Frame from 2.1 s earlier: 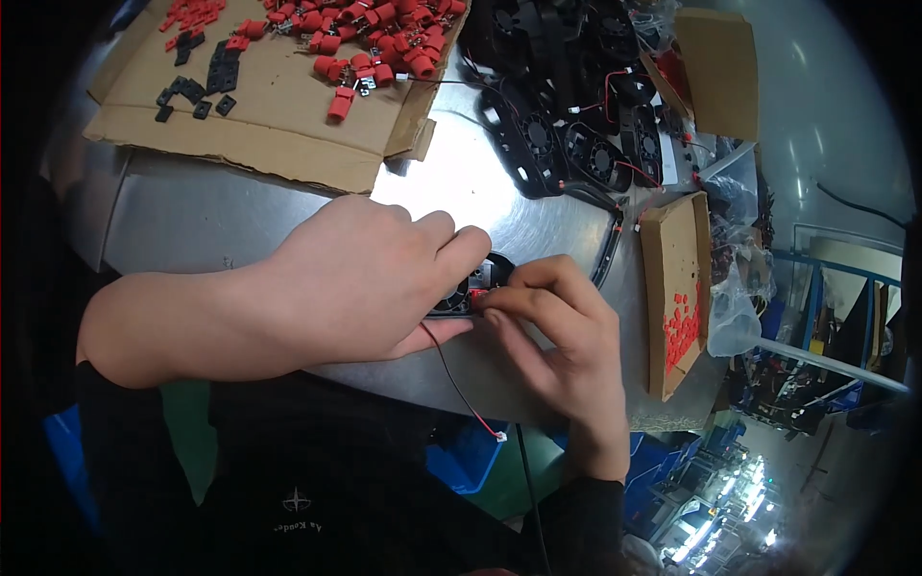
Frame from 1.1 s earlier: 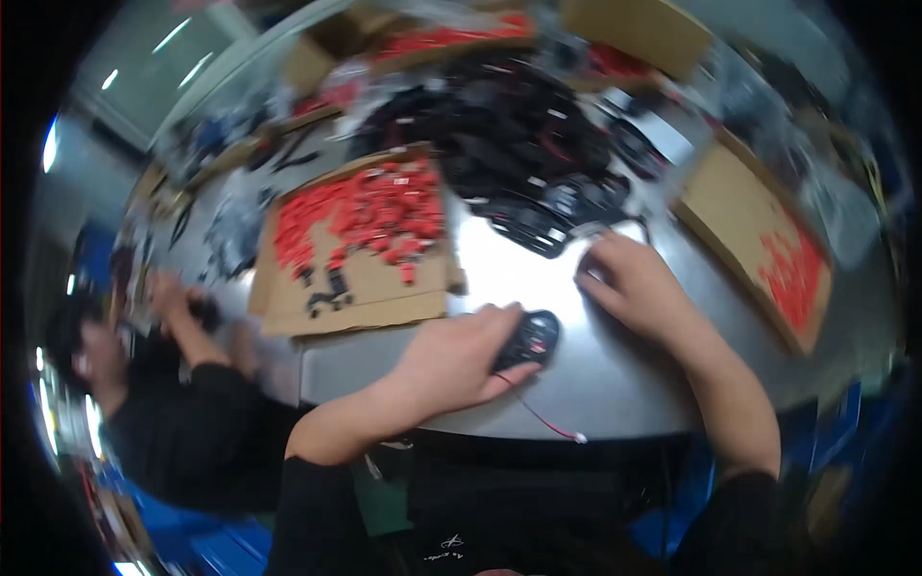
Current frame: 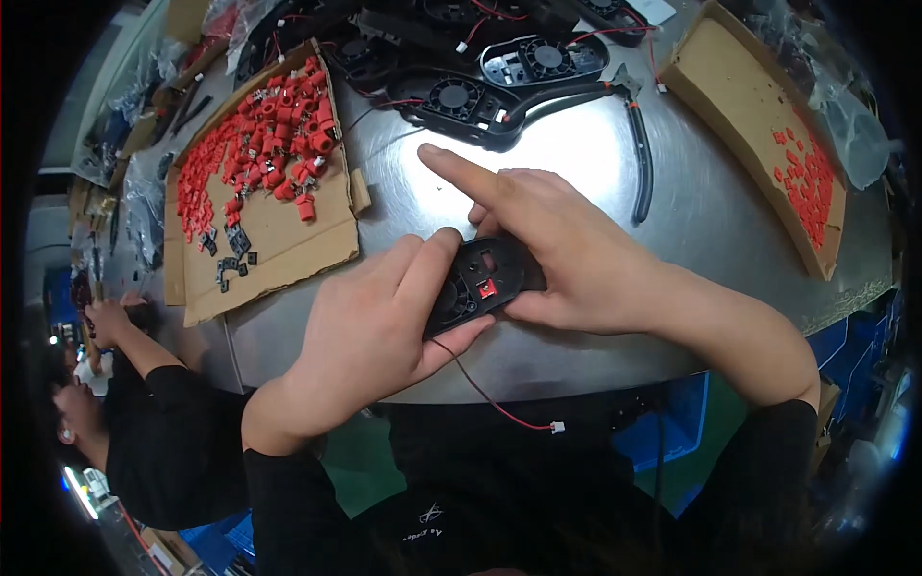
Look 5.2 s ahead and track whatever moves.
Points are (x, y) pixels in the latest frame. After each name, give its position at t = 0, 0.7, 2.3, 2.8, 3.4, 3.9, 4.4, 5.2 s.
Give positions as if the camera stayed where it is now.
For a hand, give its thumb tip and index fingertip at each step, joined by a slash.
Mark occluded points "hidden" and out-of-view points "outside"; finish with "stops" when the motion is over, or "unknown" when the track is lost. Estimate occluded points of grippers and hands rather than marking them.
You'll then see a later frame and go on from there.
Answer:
black oval fan housing with wire: (473, 285) (465, 296) (477, 299) (474, 292) (490, 281) (502, 287) stops
small red square cap: hidden hidden hidden (589, 198) (556, 200) (551, 250) (536, 288) (537, 290)
left hand: (477, 322)/(454, 242) (482, 328)/(451, 249) (486, 332)/(463, 251) (483, 331)/(456, 250) (489, 320)/(501, 215) (507, 324)/(491, 218) (508, 327)/(485, 229) (515, 323)/(480, 227)
right hand: (501, 288)/(424, 151) (540, 270)/(462, 113) (558, 238)/(505, 170) (610, 198)/(604, 182) (577, 213)/(564, 196) (568, 260)/(549, 244) (554, 302)/(528, 290) (547, 307)/(529, 292)

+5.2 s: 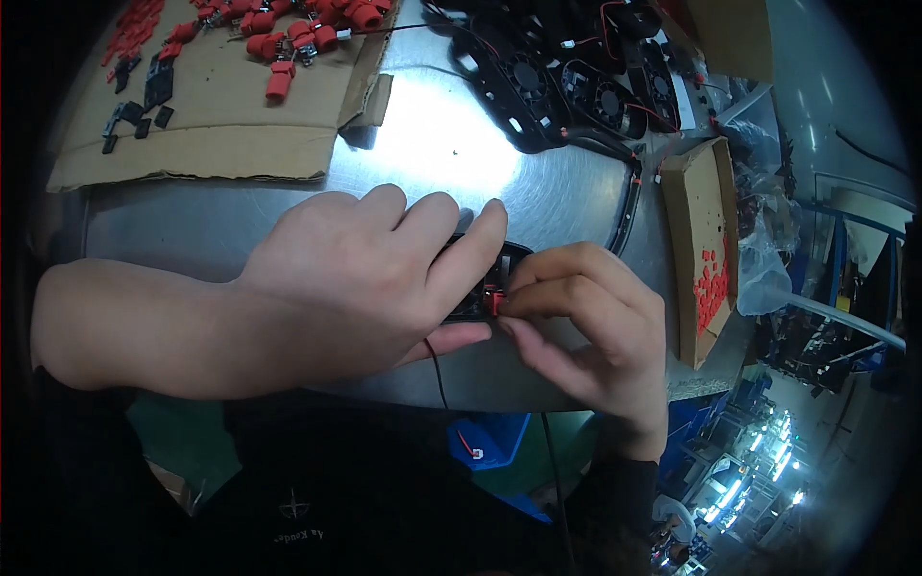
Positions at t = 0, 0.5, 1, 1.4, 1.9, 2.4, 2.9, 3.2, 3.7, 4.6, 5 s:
black oval fan housing with wire: (475, 295) (478, 295) (474, 296) (480, 293) (480, 300) (478, 302) (482, 296) (478, 286) (492, 279) (487, 256) (498, 269)
small red square cap: (496, 301) (500, 297) (494, 299) (504, 291) (497, 303) (492, 303) (494, 301) (489, 297) (501, 290) (492, 268) (500, 282)
black-handled cutting pliers: (632, 166) (632, 166) (632, 166) (632, 166) (632, 166) (632, 166) (632, 166) (629, 168) (584, 263) (568, 224) (675, 327)
black oval fan housing with wire: (514, 89) (514, 89) (514, 89) (514, 89) (514, 89) (514, 89) (514, 89) (514, 89) (488, 123) (466, 106) (466, 106)
black oval fan housing with wire: (602, 101) (602, 101) (602, 101) (602, 101) (602, 101) (602, 101) (602, 101) (602, 101) (595, 176) (579, 151) (579, 151)
left hand: (467, 329)/(475, 214) (469, 328)/(481, 215) (472, 330)/(478, 217) (476, 329)/(479, 215) (469, 337)/(480, 221) (476, 338)/(477, 223) (467, 334)/(482, 221) (459, 326)/(483, 221) (477, 319)/(488, 217) (472, 300)/(482, 200) (476, 314)/(481, 206)
right hand: (512, 325)/(513, 308) (512, 322)/(514, 306) (510, 325)/(511, 306) (520, 313)/(525, 296) (507, 322)/(511, 307) (510, 335)/(518, 313) (640, 290)/(604, 236) (651, 248)/(613, 159) (582, 297)/(585, 187) (508, 326)/(560, 218) (815, 418)/(802, 292)

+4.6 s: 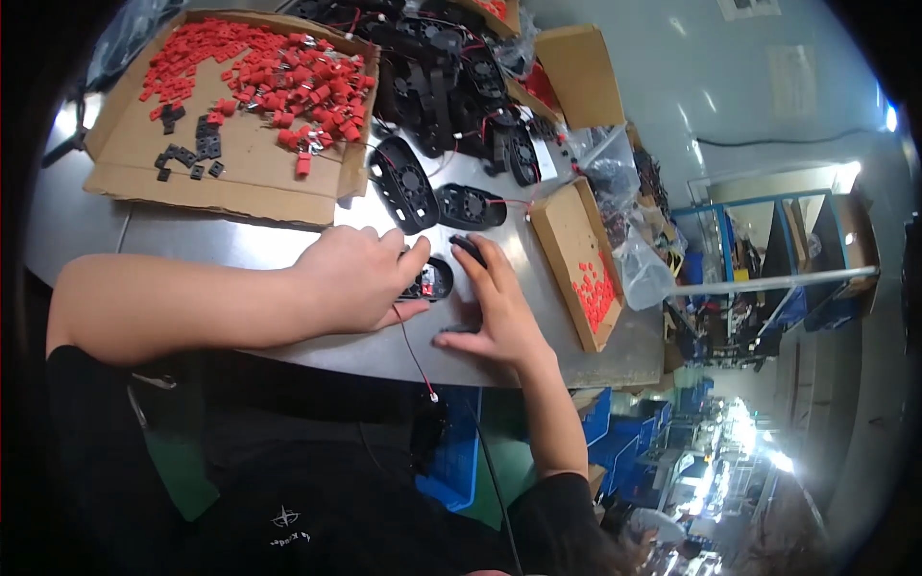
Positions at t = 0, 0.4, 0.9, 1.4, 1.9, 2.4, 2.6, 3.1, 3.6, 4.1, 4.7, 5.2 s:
black oval fan housing with wire: (422, 281) (431, 286) (432, 288) (434, 287) (436, 289) (427, 304) (429, 305) (429, 294) (439, 291) (447, 293) (430, 284) (434, 285)
small red square cap: (426, 288) (433, 294) (434, 296) (433, 297) (436, 296) (430, 312) (433, 314) (434, 302) (437, 301) (437, 296) stops
black-handled cutting pliers: (470, 256) (543, 287) (470, 277) (448, 287) (469, 288) (450, 280) (448, 280) (488, 275) (473, 284) (466, 326) (492, 292) (474, 287)
left hand: (417, 310)/(415, 247) (421, 318)/(415, 249) (419, 320)/(417, 246) (419, 316)/(416, 246) (419, 313)/(419, 246) (411, 334)/(424, 263) (407, 333)/(423, 267) (408, 326)/(420, 258) (414, 314)/(434, 252) (417, 316)/(431, 259) (423, 316)/(415, 248) (420, 321)/(417, 252)
right hand: (442, 336)/(464, 254) (672, 313)/(614, 242) (632, 293)/(537, 224) (596, 361)/(501, 237) (637, 321)/(515, 275) (617, 230)/(539, 261) (610, 223)/(539, 275) (655, 293)/(558, 246) (642, 339)/(522, 243) (563, 453)/(520, 351) (660, 341)/(553, 263) (638, 336)/(524, 256)

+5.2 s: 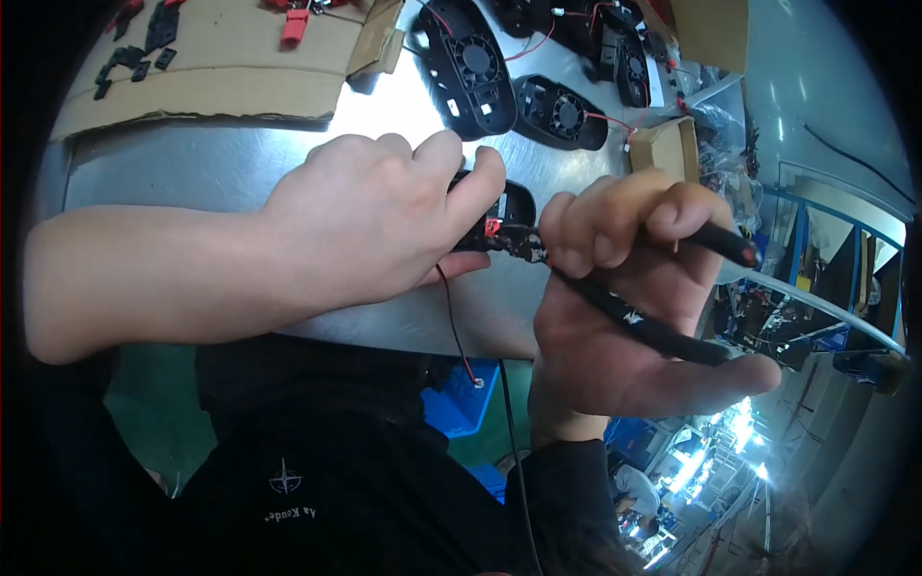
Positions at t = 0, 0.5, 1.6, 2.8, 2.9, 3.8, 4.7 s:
black oval fan housing with wire: (487, 216) (479, 213) (485, 210) (480, 161) outside hidden hidden
small red square cap: (493, 228) (489, 223) (493, 218) (483, 173) hidden hidden hidden
black-handled cutting pliers: (559, 259) (662, 283) (566, 261) (627, 217) (660, 222) (623, 212) (623, 212)
black oval fan housing with wire: (465, 66) (465, 66) (465, 66) (465, 66) (465, 66) (324, 402) (296, 234)
left hand: (457, 264)/(468, 164) (454, 246)/(464, 162) (453, 245)/(478, 144) (453, 193)/(443, 94) (394, 22)/outside (366, 392)/(368, 321) (298, 264)/(276, 180)
right hand: (771, 430)/(667, 238) (781, 401)/(590, 280) (757, 444)/(712, 260) (769, 254)/(702, 156) (755, 264)/(724, 185) (502, 94)/(553, 39) (438, 210)/(443, 164)

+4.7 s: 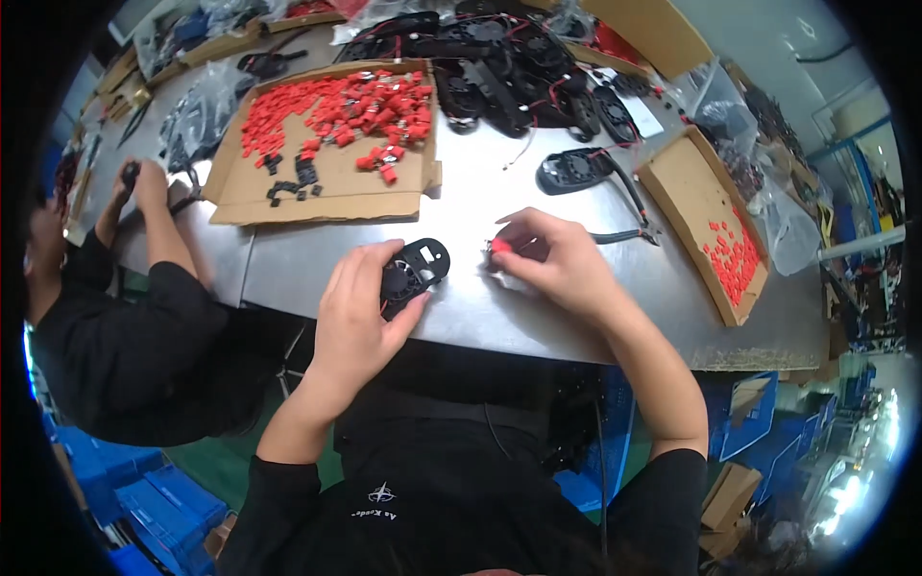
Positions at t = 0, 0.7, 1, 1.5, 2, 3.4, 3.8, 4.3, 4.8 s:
black oval fan housing with wire: (411, 274) (457, 258) (428, 242) (438, 266) (436, 264) (490, 244) (490, 248) (489, 254) (489, 258)
red knob with metal fitting: (498, 249) (492, 262) (489, 268) (503, 263) (501, 259) (503, 256) (504, 257) (504, 259) (503, 264)
left hand: (415, 298)/(396, 245) (459, 286)/(447, 227) (446, 270)/(418, 212) (450, 295)/(431, 234) (449, 292)/(431, 233) (482, 274)/(498, 211) (482, 277)/(497, 216) (481, 278)/(493, 221) (475, 285)/(492, 227)
right hand: (494, 255)/(493, 229) (501, 269)/(488, 213) (495, 284)/(488, 254) (510, 279)/(504, 254) (509, 272)/(506, 240) (514, 277)/(512, 214) (514, 277)/(513, 221) (515, 282)/(529, 180) (515, 284)/(533, 173)

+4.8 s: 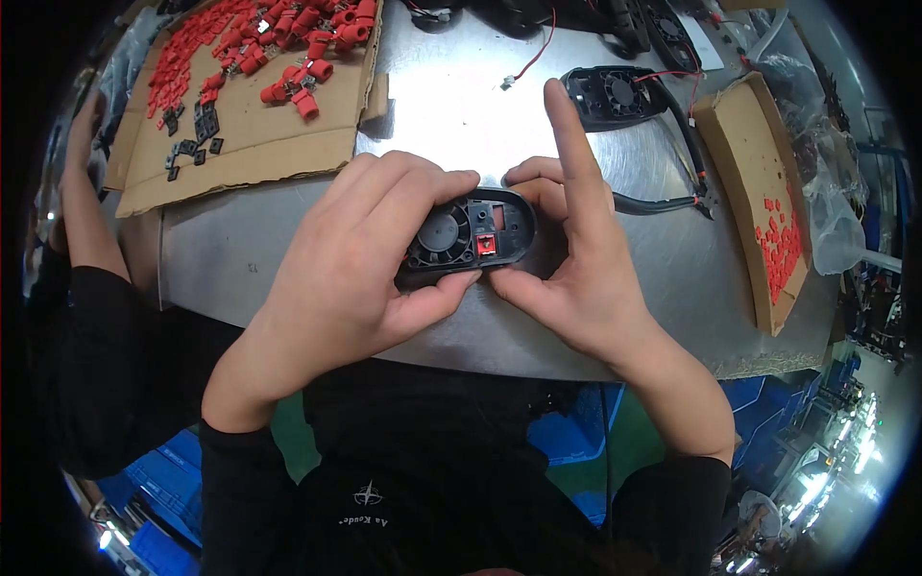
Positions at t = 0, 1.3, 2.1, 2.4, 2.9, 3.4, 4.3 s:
black oval fan housing with wire: (462, 233) (514, 220) (486, 225) (465, 228) (479, 234) (481, 235) (495, 241)
red knob with metal fitting: (486, 245) hidden (506, 237) (489, 236) (495, 241) (497, 242) hidden
small red square cap: hidden hidden (600, 236) (595, 238) (595, 238) (598, 215) (544, 245)
left hand: (441, 271)/(469, 184) (506, 251)/(509, 184) (478, 270)/(479, 189) (466, 264)/(469, 181) (466, 275)/(474, 189) (466, 276)/(467, 195) (457, 289)/(479, 194)
right hand: (504, 262)/(545, 95) (207, 78)/(206, 73) (599, 248)/(610, 228) (619, 278)/(624, 240) (619, 264)/(615, 227) (577, 233)/(578, 218) (534, 311)/(520, 245)

